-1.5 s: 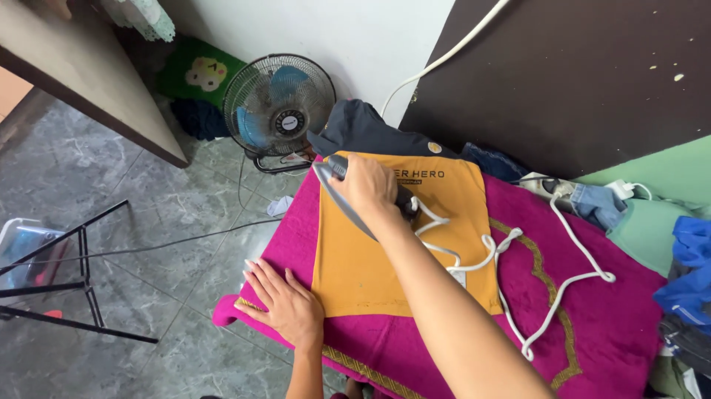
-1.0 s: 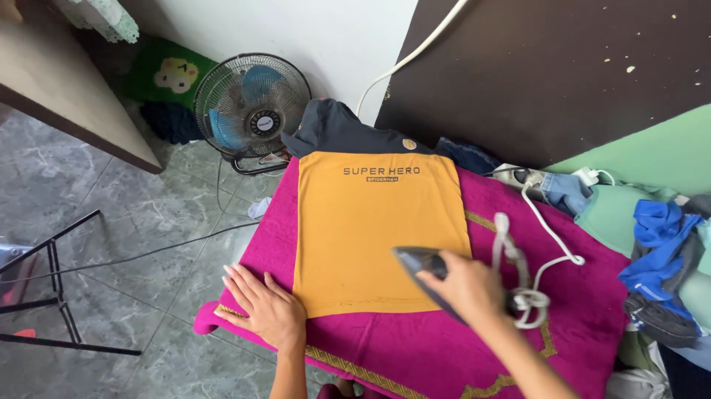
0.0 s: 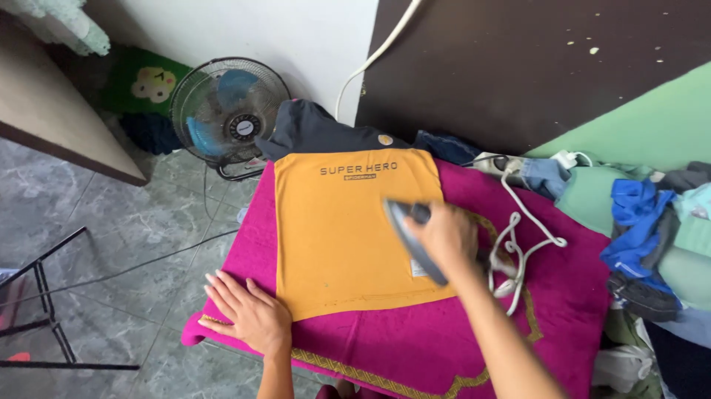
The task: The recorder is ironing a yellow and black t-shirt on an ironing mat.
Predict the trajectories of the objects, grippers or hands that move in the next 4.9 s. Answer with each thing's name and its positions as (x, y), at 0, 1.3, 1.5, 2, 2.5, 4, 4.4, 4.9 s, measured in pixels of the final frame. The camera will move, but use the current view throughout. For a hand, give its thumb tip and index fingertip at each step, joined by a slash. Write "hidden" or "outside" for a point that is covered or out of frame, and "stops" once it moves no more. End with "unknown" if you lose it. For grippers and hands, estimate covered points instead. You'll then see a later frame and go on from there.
grey corded clothes iron: (422, 241) (548, 251) (564, 255) (564, 255) (564, 255) (564, 255) (500, 230) (449, 214)
yellow and black t-shirt: (355, 211) (363, 224) (368, 222) (379, 152) (380, 298) (388, 291) (369, 281) (371, 278)
left hand: (250, 279)/(218, 272) (291, 250)/(283, 254) (291, 244)/(287, 240) (277, 158)/(289, 151) (313, 329)/(296, 340) (430, 197)/(420, 179) (402, 202)/(386, 201) (394, 197)/(383, 199)
right hand: (405, 219)/(423, 206) (596, 271)/(591, 262) (571, 293)/(594, 293) (483, 148)/(484, 161) (458, 322)/(464, 307) (541, 281)/(584, 299) (497, 209)/(528, 210) (440, 189)/(463, 186)

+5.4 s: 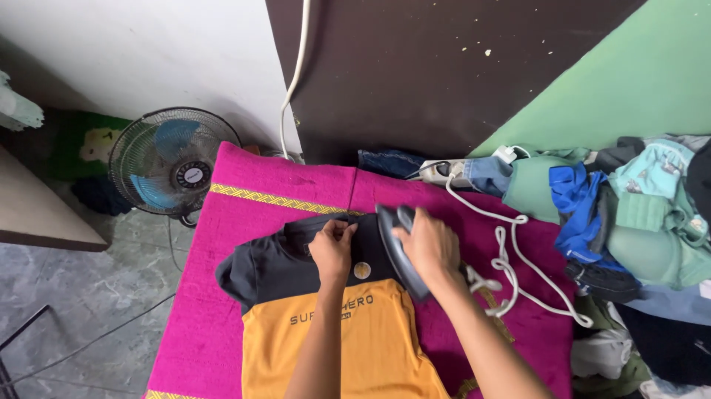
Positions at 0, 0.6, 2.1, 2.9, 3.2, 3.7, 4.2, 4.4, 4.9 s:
grey corded clothes iron: (404, 249) (408, 253) (282, 263) (291, 279) (292, 259) (241, 260) (226, 272) (241, 296) (270, 255)
yellow and black t-shirt: (331, 314) (332, 312) (335, 322) (340, 315) (331, 317) (318, 326) stops
left hand: (352, 223)/(344, 227) (351, 223)/(344, 226) (228, 248)/(219, 256) (218, 256)/(209, 261) (205, 254)/(200, 259) (160, 288)/(162, 294) (167, 316)/(170, 322) (148, 326)/(156, 323) (155, 325)/(160, 325)
right hand: (393, 230)/(416, 221) (396, 237)/(418, 227) (266, 272)/(276, 248) (280, 303)/(285, 278) (272, 263)/(285, 237) (220, 258)/(229, 238) (205, 276)/(215, 254) (224, 313)/(230, 290) (250, 255)/(261, 233)

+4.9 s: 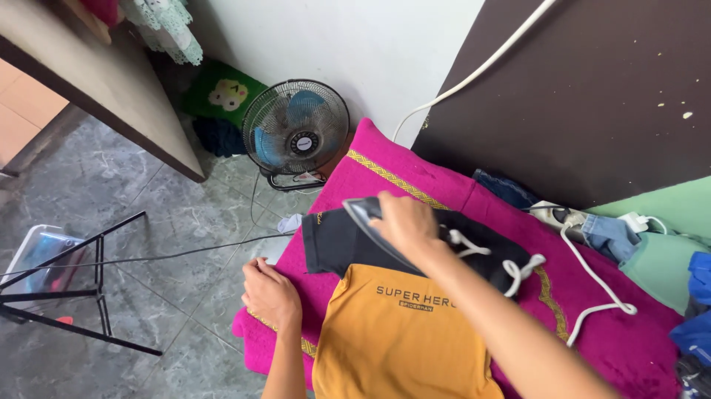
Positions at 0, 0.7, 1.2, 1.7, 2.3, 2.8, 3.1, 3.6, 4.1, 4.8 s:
grey corded clothes iron: (389, 229) (359, 236) (441, 233) (531, 250) (654, 267) (691, 282) outside outside (701, 346) outside
yellow and black t-shirt: (407, 310) (407, 310) (407, 310) (407, 310) (407, 310) (420, 322) (432, 341) (497, 372) (524, 394) (574, 253)
left hand: (260, 261)/(260, 263) (279, 251)/(262, 262) (311, 250)/(273, 255) (310, 251)/(271, 256) (428, 249)/(419, 217) (471, 268)/(450, 237) (472, 282)/(466, 261) (542, 239)/(536, 224) (582, 272)/(577, 256) (486, 26)/(464, 7)
right hand: (370, 224)/(384, 207) (341, 236)/(355, 220) (422, 228)/(438, 208) (509, 229)/(544, 219) outside/(699, 273) (654, 288)/(636, 291) (697, 341)/(679, 341) (680, 342)/(660, 330) (642, 331)/(638, 315) (622, 341)/(623, 328)

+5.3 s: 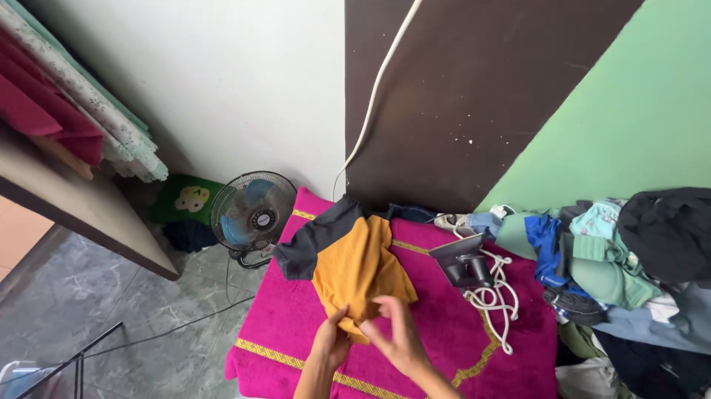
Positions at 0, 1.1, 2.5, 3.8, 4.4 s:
grey corded clothes iron: (462, 262) (462, 262) (462, 262) (353, 276) (380, 278)
left hand: (344, 305)/(356, 305) (321, 264)/(334, 256) (302, 333)/(298, 339) (311, 333)/(261, 319) (305, 331)/(269, 330)
right hand: (364, 325)/(378, 300) (371, 266)/(355, 261) (426, 317)/(434, 316) (351, 294)/(361, 279) (386, 299)/(392, 279)

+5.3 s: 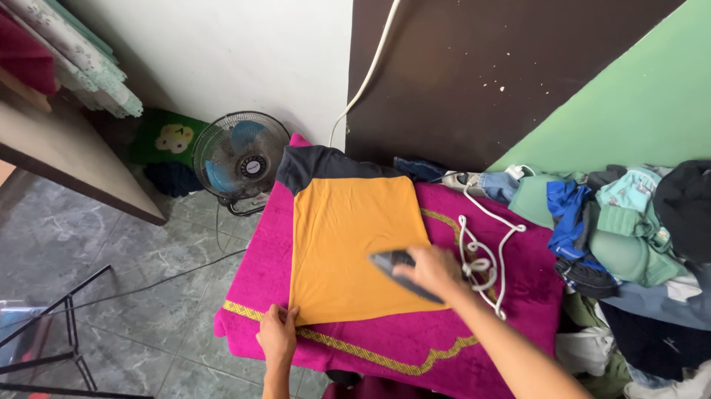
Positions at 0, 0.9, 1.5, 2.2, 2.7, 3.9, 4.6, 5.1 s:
grey corded clothes iron: (411, 273) (416, 285) (396, 288) (405, 238) (382, 286) (358, 210) (332, 219) (316, 234)
left hand: (296, 308)/(286, 319) (294, 312)/(285, 322) (327, 261)/(319, 242) (351, 256)/(344, 231) (303, 264)/(291, 241) (289, 270)/(273, 252) (284, 275)/(262, 260) (241, 300)/(217, 292)
right hand: (394, 272)/(409, 261) (402, 280)/(420, 273) (392, 269)/(412, 264) (405, 212)/(423, 209) (376, 271)/(393, 265) (332, 199)/(353, 189) (306, 219)/(324, 206) (286, 244)/(305, 231)

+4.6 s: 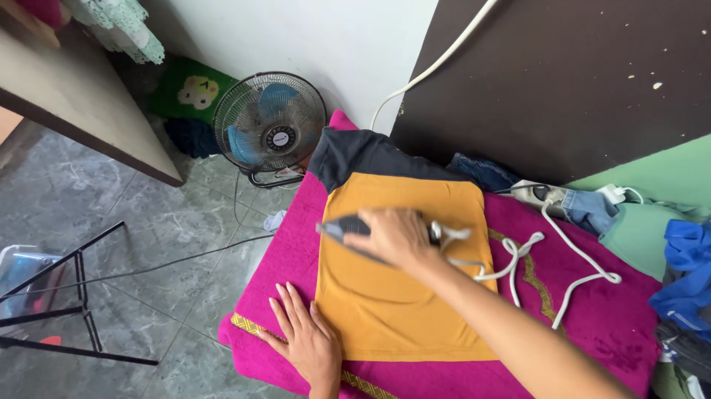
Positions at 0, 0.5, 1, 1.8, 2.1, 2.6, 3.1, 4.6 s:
grey corded clothes iron: (372, 236) (352, 256) (430, 331) (398, 280) (371, 300) (365, 303) (387, 213) (438, 351)
left hand: (312, 304)/(287, 285) (258, 331)/(229, 318) (237, 319)/(236, 322) (305, 344)/(307, 356) (305, 349)/(305, 360) (303, 351)/(302, 362) (344, 345)/(314, 333) (312, 322)/(308, 330)
right hand: (345, 240)/(367, 224) (319, 272)/(342, 255) (416, 355)/(424, 330) (369, 288)/(390, 274) (343, 321)/(364, 300) (339, 329)/(349, 304) (361, 203)/(378, 184) (408, 377)/(426, 354)

